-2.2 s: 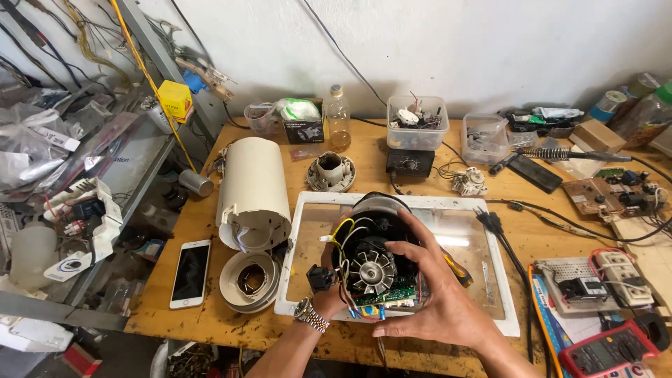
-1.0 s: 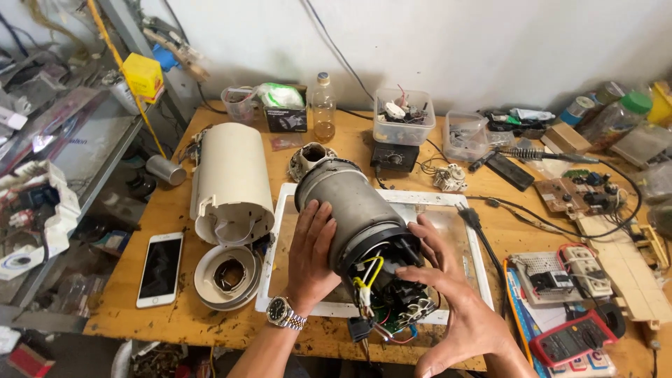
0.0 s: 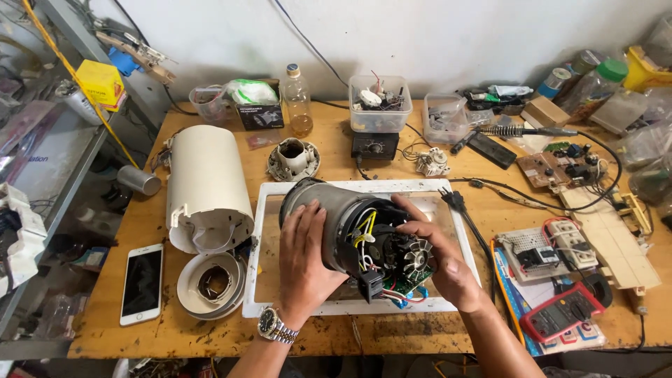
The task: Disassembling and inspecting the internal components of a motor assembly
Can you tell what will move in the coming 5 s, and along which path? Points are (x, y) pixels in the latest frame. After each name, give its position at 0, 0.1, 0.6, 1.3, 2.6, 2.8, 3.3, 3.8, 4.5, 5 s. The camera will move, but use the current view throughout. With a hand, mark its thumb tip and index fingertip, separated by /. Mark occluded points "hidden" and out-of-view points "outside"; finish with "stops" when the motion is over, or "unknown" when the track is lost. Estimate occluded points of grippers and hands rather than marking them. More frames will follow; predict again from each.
gray cylindrical motor assembly with fan and circuit board: (355, 233) (355, 232) (341, 228) (337, 224) (325, 241) (327, 240) (336, 237) (339, 226) (328, 210) (335, 230)
left hand: (356, 253)/(324, 214) (357, 254)/(322, 213) (344, 244)/(308, 217) (334, 242)/(285, 209) (302, 236)/(283, 203) (309, 238)/(288, 204) (333, 250)/(287, 212) (351, 253)/(291, 213) (325, 244)/(300, 208) (359, 264)/(328, 214)
right hand: (447, 262)/(398, 232) (448, 264)/(397, 232) (443, 309)/(433, 249) (378, 296)/(420, 219) (376, 369)/(368, 291) (337, 365)/(378, 280) (361, 321)/(397, 233) (378, 281)/(411, 222) (339, 231)/(371, 181) (374, 201)/(360, 182)

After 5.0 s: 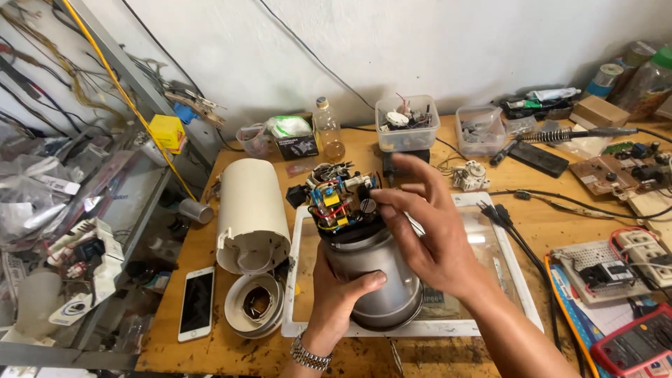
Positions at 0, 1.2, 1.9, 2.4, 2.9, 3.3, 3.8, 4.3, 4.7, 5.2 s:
gray cylindrical motor assembly with fan and circuit board: (359, 244) (359, 230) (365, 229) (362, 228) (363, 229) (365, 233) (374, 229) (378, 224) (373, 224) (368, 224)
left hand: (383, 276)/(354, 230) (393, 263)/(342, 222) (398, 263)/(348, 223) (394, 264)/(341, 223) (385, 269)/(319, 226) (341, 269)/(326, 239) (362, 234)/(369, 209) (375, 238)/(393, 201) (371, 239)/(389, 203) (365, 239)/(385, 202)
right hand: (389, 211)/(373, 194) (386, 225)/(383, 218) (396, 226)/(399, 218) (386, 235)/(387, 221) (391, 235)/(392, 227) (396, 231)/(386, 248) (391, 227)/(388, 230) (392, 234)/(390, 241) (387, 229)/(389, 253) (391, 229)/(389, 258)

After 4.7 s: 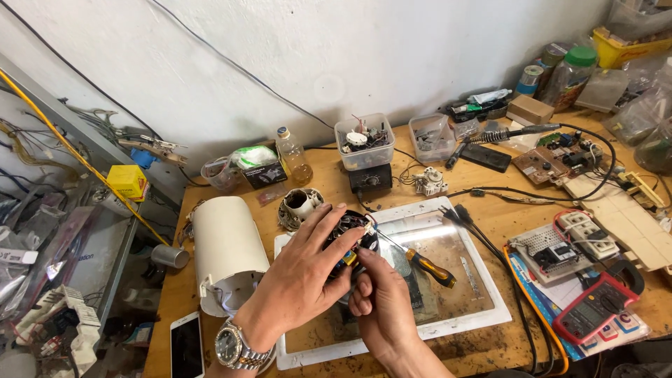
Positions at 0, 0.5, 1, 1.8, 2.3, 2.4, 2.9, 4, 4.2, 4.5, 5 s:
gray cylindrical motor assembly with fan and circuit board: (350, 250) (345, 251) (347, 251) (348, 251) (352, 249) (353, 250) (369, 250) (385, 240) (381, 243) (364, 248) (348, 249)
left hand: (349, 266)/(361, 231) (345, 266)/(357, 230) (345, 266)/(359, 230) (346, 266)/(359, 230) (348, 265)/(361, 229) (350, 264)/(362, 228) (371, 257)/(369, 248) (374, 243)/(371, 246) (372, 261)/(373, 233) (351, 254)/(357, 219) (350, 255)/(357, 229)
right hand: (363, 251)/(368, 273) (367, 250)/(369, 277) (363, 253)/(362, 261) (367, 257)/(362, 266) (369, 258)/(363, 267) (371, 262)/(360, 261) (414, 261)/(419, 242) (408, 266)/(415, 244) (411, 262)/(418, 240) (399, 267)/(389, 268) (366, 254)/(371, 264)

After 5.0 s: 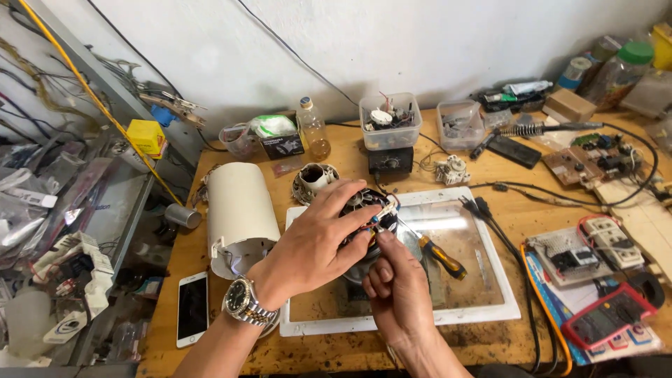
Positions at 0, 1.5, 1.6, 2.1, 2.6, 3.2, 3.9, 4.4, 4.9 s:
left hand: (368, 235)/(377, 208) (371, 239)/(379, 210) (371, 239)/(379, 210) (369, 238)/(381, 211) (360, 246)/(392, 208) stops

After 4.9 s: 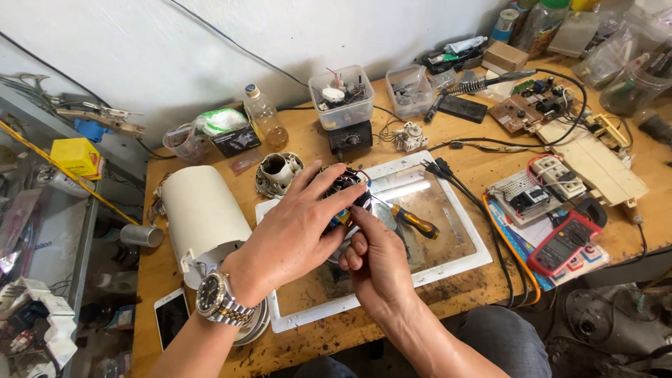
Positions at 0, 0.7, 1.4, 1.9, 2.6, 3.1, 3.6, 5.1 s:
gray cylindrical motor assembly with fan and circuit board: (344, 212) (348, 211) (351, 207) (339, 214) (341, 217) (346, 224) (342, 225) (305, 224)
left hand: (337, 226)/(363, 189) (349, 233)/(363, 180) (366, 208)/(359, 209) (338, 234)/(334, 232) (337, 235)/(327, 246) (341, 235)/(326, 248) (323, 232)/(318, 242) (289, 253)/(276, 242)
right hand: (353, 209)/(352, 216) (395, 224)/(390, 214) (359, 254)/(361, 163) (324, 251)/(375, 198) (327, 268)/(356, 202) (330, 232)/(345, 203) (332, 243)/(344, 202) (396, 219)/(403, 197)

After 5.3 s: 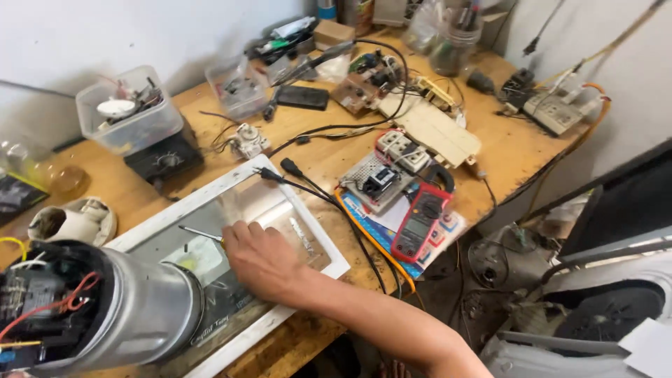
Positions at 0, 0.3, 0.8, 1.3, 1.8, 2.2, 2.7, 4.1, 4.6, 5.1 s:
gray cylindrical motor assembly with fan and circuit board: (89, 305) (63, 307) (22, 330) (3, 338) (31, 326) (49, 323) (50, 323) (58, 315) stops
screwdriver with yellow and black handle: (231, 243) (254, 238) outside outside outside outside outside outside outside outside
left hand: (85, 322)/(65, 313) (14, 367)/outside outside outside outside outside outside outside outside outside
right hand: (237, 253)/(235, 237) (256, 254)/(251, 230) outside/(117, 361) outside outside outside outside outside outside outside

